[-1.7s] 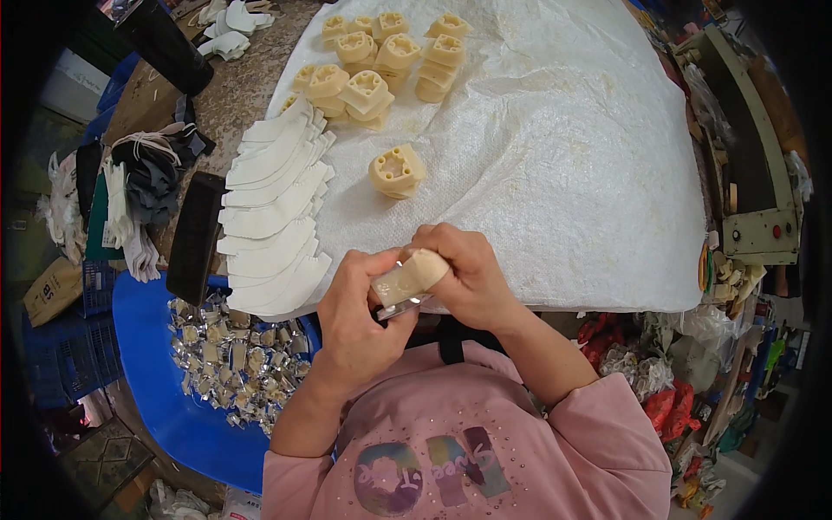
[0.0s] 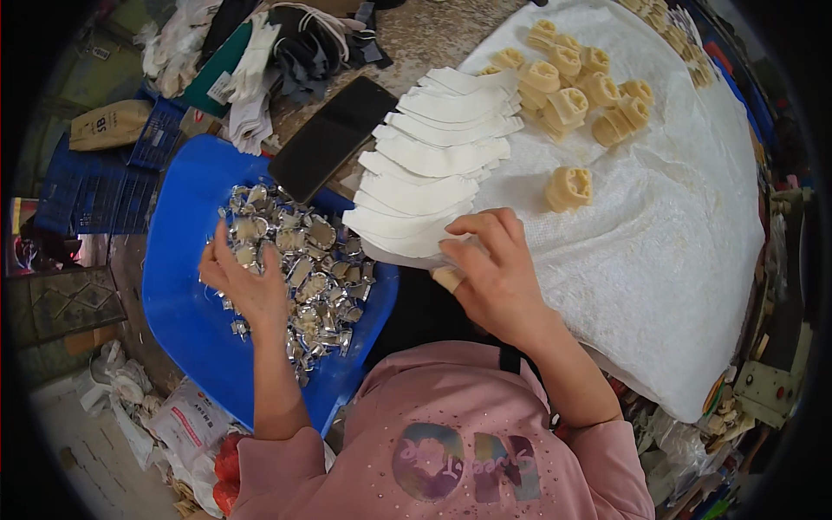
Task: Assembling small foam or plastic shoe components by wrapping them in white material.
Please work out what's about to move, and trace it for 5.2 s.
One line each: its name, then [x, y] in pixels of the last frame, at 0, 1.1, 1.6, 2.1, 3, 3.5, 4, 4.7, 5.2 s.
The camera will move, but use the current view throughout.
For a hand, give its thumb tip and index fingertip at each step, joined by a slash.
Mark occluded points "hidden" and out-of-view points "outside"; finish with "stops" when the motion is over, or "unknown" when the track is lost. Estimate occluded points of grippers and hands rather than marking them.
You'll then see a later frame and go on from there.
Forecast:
beige plastic heel block: [572, 186] [572, 186] [572, 186] [572, 186] [568, 186] [608, 174] [568, 256] [563, 284] [555, 286]
white strip with silver face: hidden hidden hidden hidden [467, 197] [519, 196] [515, 216] [517, 243] [519, 261]
left hand: [251, 246]/[221, 229] [372, 209]/[360, 177] [372, 207]/[371, 194] [383, 193]/[405, 163] [472, 198]/[492, 203] [526, 197]/[536, 169] [506, 206]/[528, 201] [513, 257]/[543, 240] [523, 278]/[539, 257]
right hand: [456, 270]/[446, 247] [401, 188]/[381, 171] [478, 169]/[479, 157] [448, 204]/[424, 178] [575, 210]/[585, 169] [609, 175]/[610, 164] [563, 270]/[572, 249] [559, 282]/[592, 271] [550, 277]/[585, 270]

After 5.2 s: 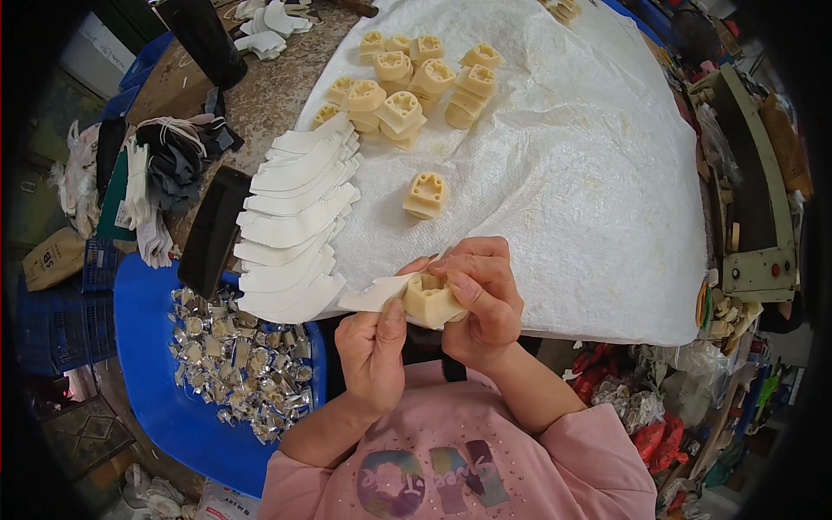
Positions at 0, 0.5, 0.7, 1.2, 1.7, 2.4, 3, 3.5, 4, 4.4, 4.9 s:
beige plastic heel block: [433, 299] [420, 284] [422, 284] [431, 291] [433, 297] [441, 311] [439, 301] [452, 307] [439, 298] [443, 300] [440, 306]
white strip with silver face: [386, 290] [393, 281] [403, 286] [420, 296] [427, 304] [450, 292] [449, 296] [450, 313] [418, 288] [438, 295] [423, 303]
left hand: [393, 305]/[415, 274] [380, 287]/[389, 275] [396, 295]/[399, 280] [408, 294]/[411, 278] [439, 311]/[425, 307] [426, 322]/[429, 322] [420, 314]/[422, 312] [432, 314]/[434, 311] [431, 295]/[425, 284] [437, 297]/[426, 284] [424, 313]/[434, 253]
right hand: [433, 290]/[445, 278] [442, 303]/[434, 292] [452, 305]/[435, 293] [447, 304]/[440, 292] [435, 314]/[435, 300] [485, 294]/[465, 285] [470, 288]/[449, 265] [445, 278]/[434, 250] [451, 292]/[449, 281] [455, 308]/[452, 286] [442, 322]/[446, 265]

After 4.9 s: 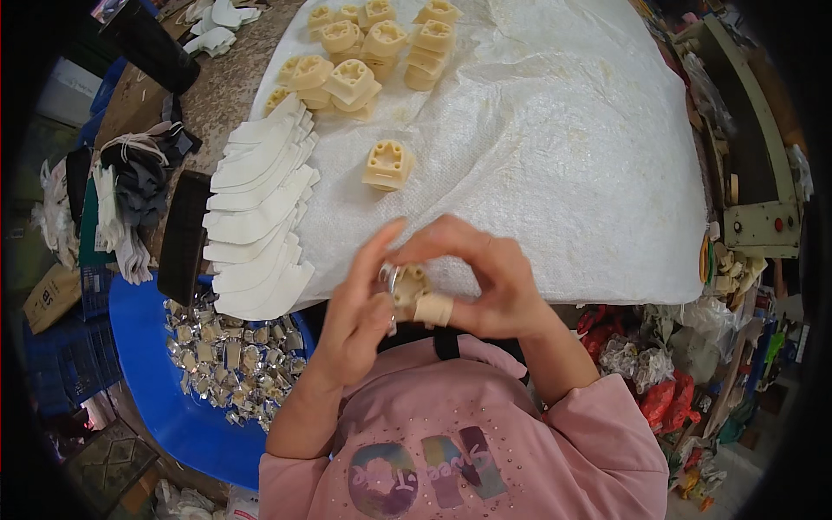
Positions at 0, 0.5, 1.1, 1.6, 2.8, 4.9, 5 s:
beige plastic heel block: [410, 286] [421, 309] [395, 286] [385, 266] [407, 283] hidden hidden
white strip with silver face: [391, 285] [406, 309] [390, 282] [378, 263] [394, 275] hidden hidden
left hand: [391, 297]/[398, 228] [382, 305]/[405, 226] [378, 282]/[367, 227] [354, 302]/[345, 203] [430, 280]/[393, 263] [268, 250]/[254, 218] [272, 249]/[253, 218]
right hand: [418, 302]/[411, 241] [408, 282]/[390, 281] [413, 292]/[380, 258] [399, 275]/[400, 236] [414, 258]/[399, 247] [346, 152]/[337, 130] [350, 158]/[339, 137]

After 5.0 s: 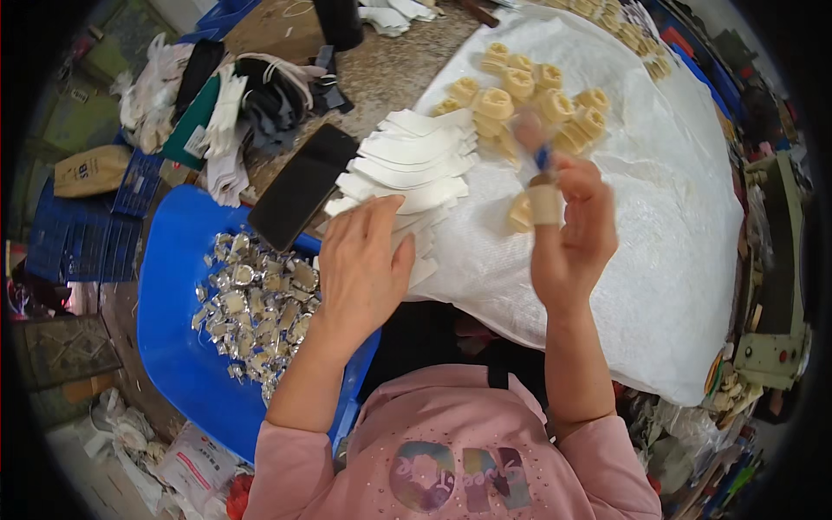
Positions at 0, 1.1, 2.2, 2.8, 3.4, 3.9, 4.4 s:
beige plastic heel block: [521, 211] [527, 207] [527, 309] [521, 287] [519, 286] [512, 312] [488, 277]
white strip with silver face: hidden [493, 207] [476, 281] [495, 278] [505, 292] [509, 276] [513, 259]
left hand: [406, 236]/[405, 201] [482, 220]/[492, 181] [484, 300]/[505, 272] [483, 281]/[490, 269] [494, 299]/[509, 279] [517, 309]/[509, 304] [476, 294]/[490, 291]
right hand: [534, 197]/[541, 179] [536, 234]/[535, 200] [528, 307]/[549, 299] [530, 306]/[540, 294] [531, 304]/[532, 297] [521, 331]/[517, 322] [516, 317]/[531, 292]

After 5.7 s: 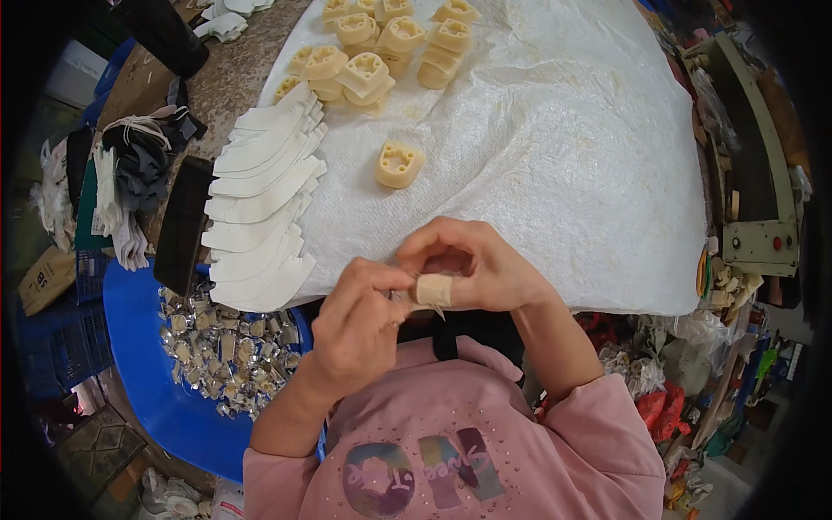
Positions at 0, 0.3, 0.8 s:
beige plastic heel block: [413, 292] [393, 275] [408, 270]
white strip with silver face: [435, 309] [362, 269] [394, 269]
left hand: [402, 303]/[398, 310] [380, 273]/[371, 259] [407, 276]/[401, 268]
right hand: [420, 295]/[398, 253] [426, 257]/[410, 222] [414, 269]/[415, 256]

